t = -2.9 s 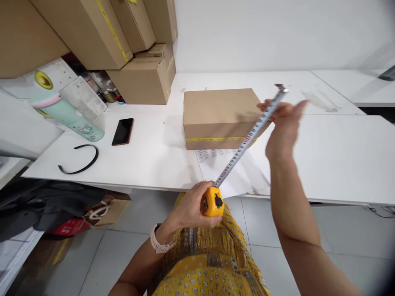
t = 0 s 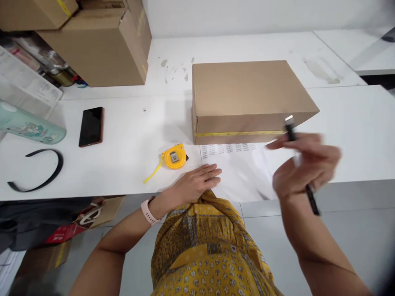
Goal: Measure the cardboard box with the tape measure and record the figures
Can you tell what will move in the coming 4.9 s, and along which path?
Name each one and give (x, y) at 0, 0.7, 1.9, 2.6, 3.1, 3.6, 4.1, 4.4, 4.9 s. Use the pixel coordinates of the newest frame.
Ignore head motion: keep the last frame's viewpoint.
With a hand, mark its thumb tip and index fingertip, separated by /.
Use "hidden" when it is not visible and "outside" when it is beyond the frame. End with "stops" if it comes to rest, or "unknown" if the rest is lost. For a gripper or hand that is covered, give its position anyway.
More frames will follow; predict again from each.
black and clear pen: (302, 167) (252, 153) (247, 153) (249, 152) stops
left hand: (207, 183)/(220, 182) (218, 183)/(225, 172) stops
right hand: (326, 162)/(275, 138) (222, 152)/(225, 155) (219, 155)/(224, 160) (221, 154)/(226, 159) stops

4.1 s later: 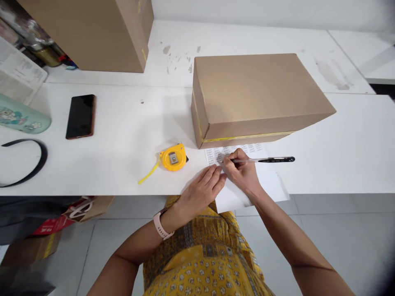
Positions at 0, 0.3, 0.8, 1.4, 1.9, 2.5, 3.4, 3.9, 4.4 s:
yellow tape measure: (174, 158) (174, 158) (174, 158) (174, 158) (174, 158) (174, 158) (174, 158) (176, 156) (233, 208)
black and clear pen: (259, 160) (258, 160) (259, 160) (258, 160) (259, 159) (260, 160) (313, 169) (295, 161) (295, 161)
left hand: (216, 186)/(223, 175) (216, 186)/(223, 174) (215, 186)/(222, 174) (216, 186)/(222, 174) (215, 186)/(222, 175) (216, 186)/(222, 175) (213, 196)/(224, 184) (181, 166)/(173, 149) (242, 222)/(232, 187)
right hand: (224, 158)/(230, 164) (224, 158)/(229, 163) (225, 157)/(230, 163) (225, 158)/(230, 163) (225, 158)/(230, 163) (227, 156)/(232, 162) (294, 152)/(290, 148) (313, 153)/(311, 137) (267, 192)/(247, 205)

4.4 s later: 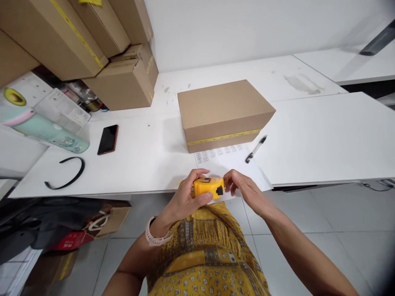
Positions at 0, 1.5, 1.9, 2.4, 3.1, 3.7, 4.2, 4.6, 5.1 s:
yellow tape measure: (209, 188) (160, 107) (159, 107) (160, 109) (163, 121) (230, 150) (253, 150) (237, 158) (172, 140)
left hand: (212, 194)/(209, 174) (156, 96)/(161, 104) (157, 96)/(162, 103) (158, 97)/(162, 107) (167, 121)/(172, 117) (242, 141)/(237, 143) (269, 137)/(250, 142) (254, 159)/(236, 146) (178, 135)/(173, 129)
right hand: (230, 172)/(224, 189) (246, 90)/(247, 101) (247, 90)/(248, 101) (246, 90)/(249, 102) (255, 78)/(262, 90) (210, 76)/(221, 83) (210, 85)/(221, 88) (236, 42)/(230, 65) (255, 96)/(252, 90)

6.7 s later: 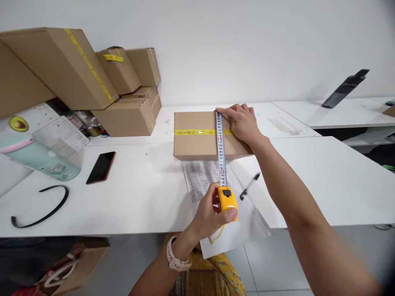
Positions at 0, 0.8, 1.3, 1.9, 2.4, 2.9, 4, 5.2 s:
yellow tape measure: (226, 202) (225, 209) (221, 250) (216, 251) (218, 240) (197, 143) (200, 143) (200, 143)
black and clear pen: (249, 187) (249, 187) (249, 187) (249, 187) (249, 187) (248, 187) (233, 187) (234, 189)
cardboard box with yellow tape: (212, 136) (212, 138) (208, 156) (210, 146) stops
left hand: (238, 210)/(227, 193) (237, 224)/(225, 198) (226, 286)/(225, 229) (222, 282)/(224, 236) (225, 271)/(208, 209) (200, 150)/(197, 139) (219, 224)/(214, 207) (217, 220)/(212, 206)
right hand: (228, 116)/(216, 110) (228, 115)/(221, 108) (217, 163)/(224, 148) (293, 153)/(259, 147) (238, 207)/(227, 207) (265, 184)/(256, 182) (209, 192)/(216, 194) (210, 193)/(216, 196)

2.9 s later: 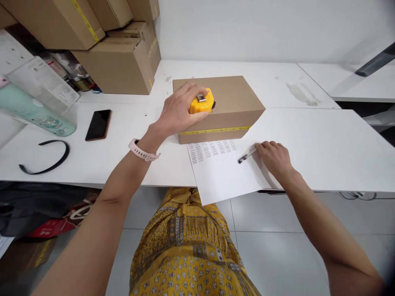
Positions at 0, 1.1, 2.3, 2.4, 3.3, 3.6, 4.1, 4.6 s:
black and clear pen: (248, 154) (236, 151) (237, 153) (237, 152) stops
left hand: (206, 105)/(204, 92) (216, 182)/(213, 169) (215, 178)/(211, 167) stops
right hand: (267, 151)/(256, 149) (210, 155)/(216, 157) (211, 156)/(217, 159) (211, 155)/(217, 158) stops

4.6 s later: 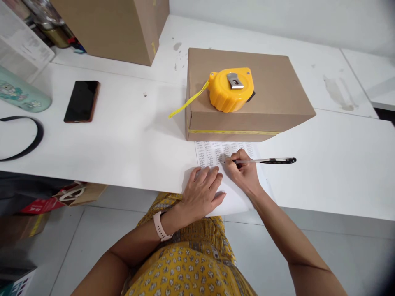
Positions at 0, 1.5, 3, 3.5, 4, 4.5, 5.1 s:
yellow tape measure: (231, 90) (231, 90) (231, 90) (231, 90) (236, 81) (309, 179) (146, 62)
black and clear pen: (260, 161) (260, 160) (266, 158) (295, 169) (282, 162) stops
left hand: (223, 190)/(222, 176) (224, 190)/(222, 176) (223, 190)/(222, 176) (220, 180)/(221, 170) (244, 99)/(239, 70) (354, 182)/(309, 153) (162, 24)/(162, 63)
right hand: (225, 160)/(234, 164) (227, 160)/(233, 164) (232, 157)/(239, 162) (295, 157)/(290, 150) (303, 156)/(301, 147) (390, 175)/(301, 177) (384, 45)/(371, 73)

